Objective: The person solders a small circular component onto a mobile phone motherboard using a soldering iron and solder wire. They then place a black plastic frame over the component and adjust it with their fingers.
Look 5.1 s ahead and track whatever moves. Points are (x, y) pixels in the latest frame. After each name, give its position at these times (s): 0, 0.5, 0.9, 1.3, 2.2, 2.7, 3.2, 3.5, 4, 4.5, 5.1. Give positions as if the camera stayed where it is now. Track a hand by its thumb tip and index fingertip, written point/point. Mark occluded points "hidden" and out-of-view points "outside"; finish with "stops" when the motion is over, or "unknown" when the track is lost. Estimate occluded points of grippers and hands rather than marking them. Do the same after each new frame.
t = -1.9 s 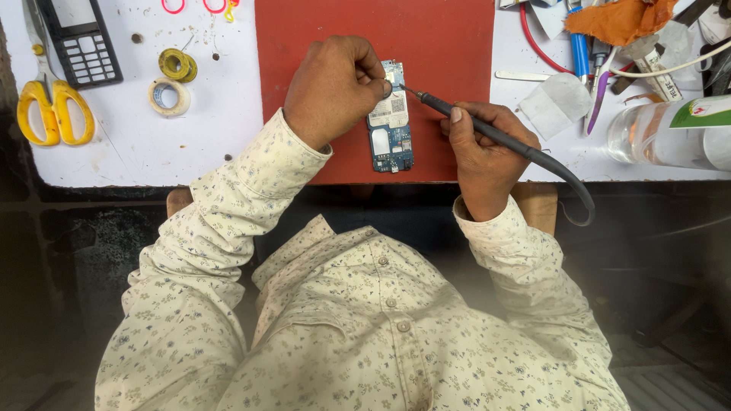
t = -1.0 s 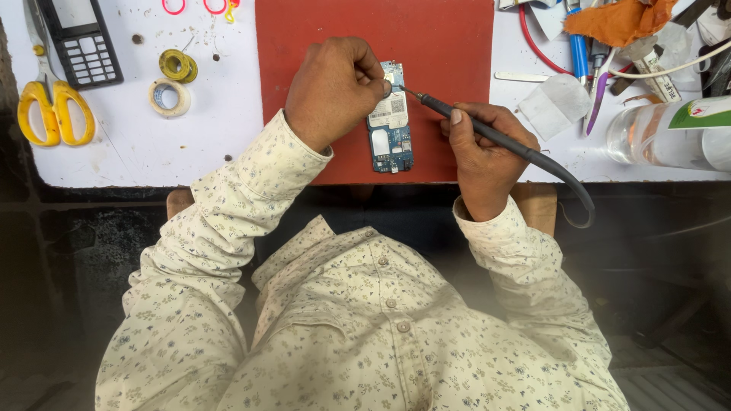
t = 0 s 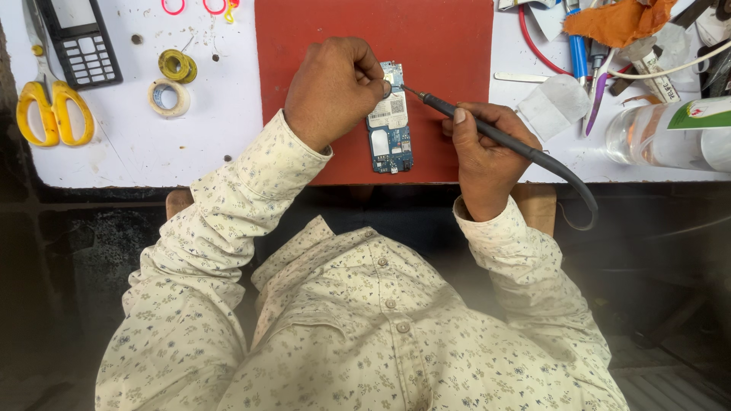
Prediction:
left hand: (384, 84)/(376, 82) (381, 85)/(375, 81) (383, 101)/(380, 77) (382, 93)/(382, 74) (387, 86)/(381, 78) (388, 84)/(386, 82) (386, 80)/(384, 81) stops

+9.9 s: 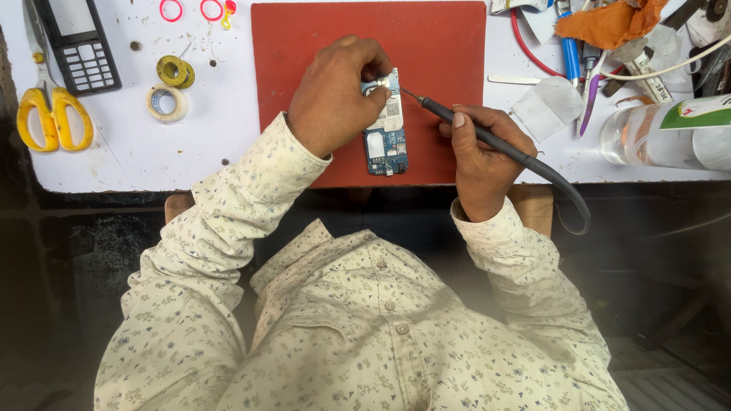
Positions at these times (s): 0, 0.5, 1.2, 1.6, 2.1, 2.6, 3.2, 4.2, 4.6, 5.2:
small round speaker component: (376, 88) (377, 90) hidden hidden (373, 96) (374, 98) (398, 112) (401, 120) (402, 128) (379, 89)
left hand: (384, 91)/(382, 76) (382, 91)/(381, 83) (382, 87)/(378, 86) (383, 88)/(379, 86) (385, 110)/(379, 79) (375, 108)/(364, 90) (398, 130)/(399, 107) (399, 135)/(403, 112) (398, 141)/(405, 124) (379, 102)/(384, 80)
right hand: (459, 112)/(458, 108) (459, 111)/(458, 107) (455, 113)/(456, 110) (455, 113)/(456, 109) (456, 112)/(457, 109) (457, 112)/(458, 108) (463, 113)/(463, 97) (421, 137)/(449, 114) (429, 130)/(453, 118) (465, 115)/(461, 98)

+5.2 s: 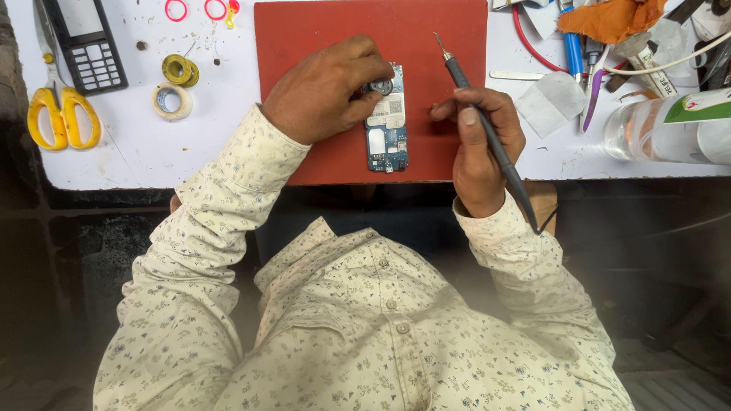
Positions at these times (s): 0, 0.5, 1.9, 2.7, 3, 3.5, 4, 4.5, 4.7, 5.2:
right hand: (466, 111)/(462, 94) (458, 111)/(456, 102) (456, 107)/(456, 106) (457, 106)/(458, 106) (455, 105)/(455, 107) (455, 105)/(455, 107) (456, 106)/(456, 106) stops

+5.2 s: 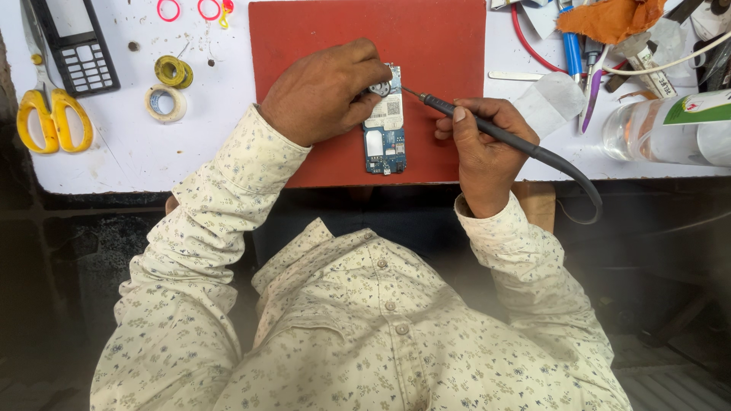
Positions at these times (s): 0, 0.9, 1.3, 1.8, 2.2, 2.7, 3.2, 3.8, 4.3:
dark grey soldering iron: (489, 128) (487, 125) (486, 125) (485, 125) (492, 121) (504, 97) (510, 87) stops
right hand: (459, 105)/(459, 106) (458, 104)/(456, 103) (456, 104)/(455, 103) (454, 104)/(454, 104) (468, 101)/(464, 102) (458, 93)/(462, 80) (460, 85)/(462, 79) stops

